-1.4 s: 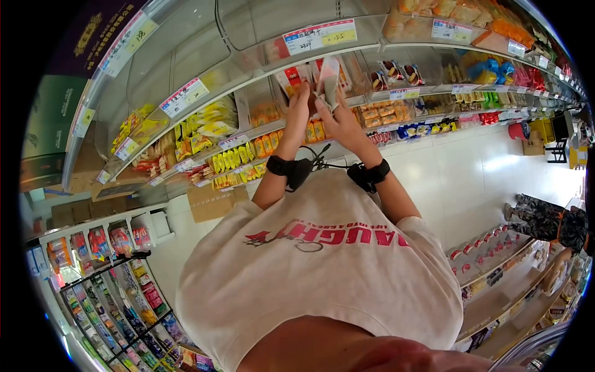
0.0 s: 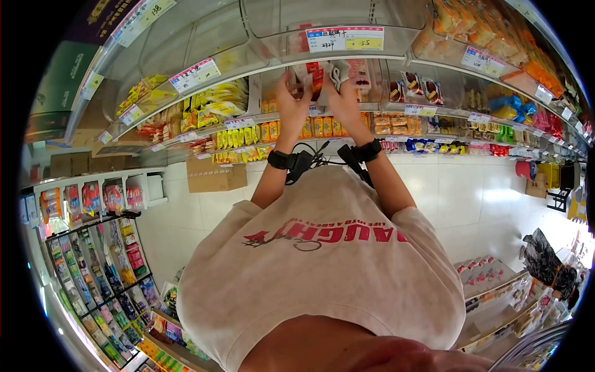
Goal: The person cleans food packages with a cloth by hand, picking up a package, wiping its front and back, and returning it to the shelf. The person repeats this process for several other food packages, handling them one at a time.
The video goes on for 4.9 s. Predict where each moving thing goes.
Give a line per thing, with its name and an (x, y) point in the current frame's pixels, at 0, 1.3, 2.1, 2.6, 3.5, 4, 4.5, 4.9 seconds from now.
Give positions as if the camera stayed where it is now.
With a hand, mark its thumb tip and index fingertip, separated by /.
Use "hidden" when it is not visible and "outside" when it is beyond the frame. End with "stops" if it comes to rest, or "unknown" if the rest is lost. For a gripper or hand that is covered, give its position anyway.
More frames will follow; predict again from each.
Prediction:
gray cleaning cloth: (337, 73) (253, 144) (291, 129) (322, 148) (393, 148) (333, 139) (289, 151) (344, 131)
red-and-white orange snack packet: (314, 81) (241, 122) (279, 128) (301, 133) (346, 142) (326, 118) (284, 121) (325, 108)
left hand: (308, 84)/(295, 71) (223, 125)/(225, 122) (265, 124)/(275, 130) (290, 123)/(297, 115) (340, 151)/(337, 151) (310, 138)/(320, 123) (250, 130)/(258, 125) (292, 126)/(296, 119)
right hand: (326, 78)/(327, 72) (247, 144)/(258, 134) (288, 143)/(299, 138) (304, 160)/(318, 156) (371, 142)/(382, 129) (318, 153)/(323, 135) (273, 146)/(278, 141) (337, 118)/(341, 115)

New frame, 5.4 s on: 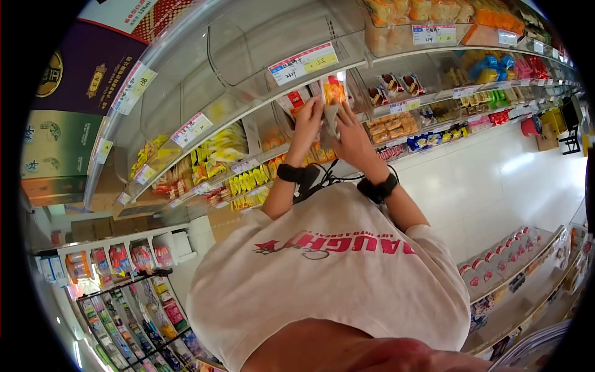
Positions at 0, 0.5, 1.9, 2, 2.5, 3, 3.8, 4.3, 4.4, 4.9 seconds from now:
gray cleaning cloth: (331, 121) (313, 99) (306, 104) (311, 105) (327, 100) (282, 139) (260, 157) (301, 143) (297, 158) (321, 126)
red-and-white orange snack packet: (296, 102) (293, 107) (295, 109) (294, 110) (296, 118) (280, 153) (269, 158) (283, 116) (279, 126) (317, 143)
left hand: (322, 103)/(322, 96) (291, 107)/(275, 99) (289, 117)/(281, 100) (289, 121)/(280, 104) (278, 126)/(276, 122) (254, 152)/(252, 144) (250, 171)/(253, 175) (282, 152)/(275, 138) (283, 152)/(284, 134) (306, 150)/(318, 150)
right hand: (331, 133)/(331, 113) (308, 98)/(307, 91) (303, 111)/(302, 103) (306, 111)/(305, 101) (332, 102)/(327, 99) (270, 147)/(271, 138) (251, 159)/(257, 152) (304, 157)/(301, 139) (303, 170)/(295, 146) (322, 133)/(324, 130)

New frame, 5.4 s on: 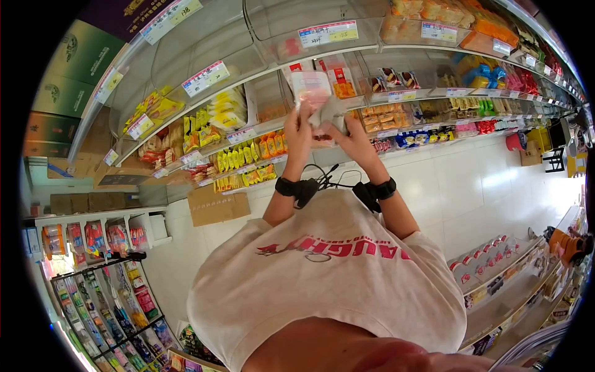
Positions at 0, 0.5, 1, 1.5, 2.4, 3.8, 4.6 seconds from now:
gray cleaning cloth: (330, 117) (348, 105) (335, 119) (329, 114) (321, 110) (336, 101) (308, 77)
red-and-white orange snack packet: (314, 105) (320, 110) (323, 110) (308, 104) (309, 124) (339, 76) (336, 75)
red-and-white orange snack packet: (297, 72) (297, 72) (297, 72) (297, 72) (297, 72) (297, 72) (299, 84)
left hand: (305, 103)/(315, 114) (311, 108)/(307, 95) (316, 115)/(305, 100) (311, 112)/(324, 112) (296, 137)/(301, 134) (326, 89)/(332, 86) (295, 89)/(287, 74)
right hand: (326, 127)/(331, 128) (337, 114)/(336, 114) (330, 124)/(332, 116) (320, 126)/(327, 115) (313, 112)/(312, 111) (339, 110)/(339, 94) (305, 82)/(306, 77)

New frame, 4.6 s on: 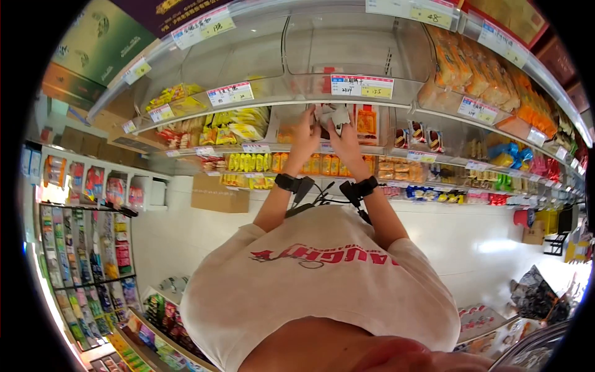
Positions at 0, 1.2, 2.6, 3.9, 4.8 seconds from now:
gray cleaning cloth: (334, 116) (290, 136) (335, 145) (333, 179) (348, 170)
red-and-white orange snack packet: (324, 118) (273, 154) (316, 153) (308, 158) (324, 158)
left hand: (319, 123)/(315, 105) (254, 140)/(255, 134) (314, 156)/(319, 156) (298, 146)/(318, 144) (318, 157)/(328, 153)
right hand: (329, 121)/(332, 115) (279, 142)/(289, 129) (320, 152)/(326, 149) (328, 188)/(332, 170) (363, 166)/(351, 158)

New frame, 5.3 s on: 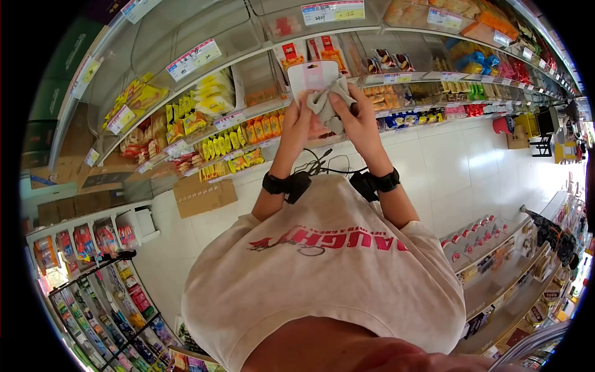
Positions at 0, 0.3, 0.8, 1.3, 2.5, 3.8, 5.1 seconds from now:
gray cleaning cloth: (330, 103) (314, 116) (288, 110) (309, 101) (327, 51) (286, 71) (295, 113)
red-and-white orange snack packet: (316, 99) (298, 96) (279, 92) (275, 102) (335, 58) (326, 58) (326, 58)
red-and-white orange snack packet: (291, 55) (291, 55) (291, 55) (291, 55) (299, 59) (279, 102) (271, 95)
left hand: (306, 98)/(316, 94) (289, 92)/(302, 106) (268, 113)/(272, 105) (262, 98)/(271, 110) (294, 57)/(284, 44) (262, 88)/(262, 87) (249, 96)/(279, 93)
right hand: (333, 98)/(331, 90) (309, 120)/(314, 106) (288, 123)/(291, 103) (299, 104)/(303, 99) (323, 55)/(326, 43) (279, 74)/(278, 65) (289, 126)/(296, 97)

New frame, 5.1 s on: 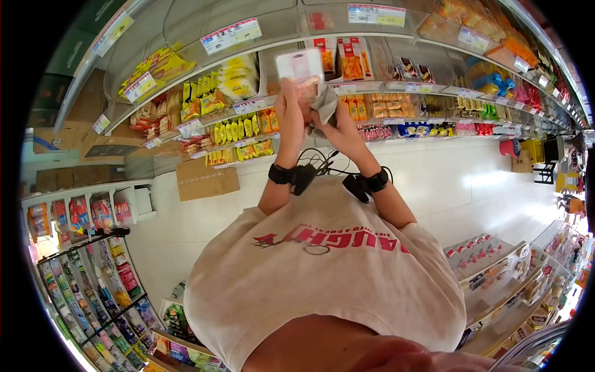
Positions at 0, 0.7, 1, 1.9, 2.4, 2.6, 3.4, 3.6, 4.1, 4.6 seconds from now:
gray cleaning cloth: (324, 106) (333, 115) (389, 109) (410, 102) (373, 97) (372, 93) (315, 107) (316, 103) (311, 100) (363, 63)
red-and-white orange snack packet: (303, 85) (330, 91) (346, 96) (382, 107) (365, 106) (362, 119) (278, 102) (271, 101) (304, 80) (358, 50)
left hand: (283, 81)/(313, 83) (314, 81)/(329, 79) (339, 91)/(341, 88) (378, 113)/(370, 92) (365, 98)/(372, 108) (359, 103)/(365, 110) (270, 104)/(278, 98) (268, 113)/(276, 110) (298, 92)/(309, 91) (342, 45)/(338, 40)
right hand: (316, 118)/(327, 90) (337, 130)/(340, 102) (380, 102)/(372, 102) (399, 97)/(396, 90) (369, 101)/(366, 84) (362, 95)/(357, 84) (306, 110)/(308, 102) (308, 104)/(315, 94) (315, 110)/(307, 88) (359, 71)/(362, 53)

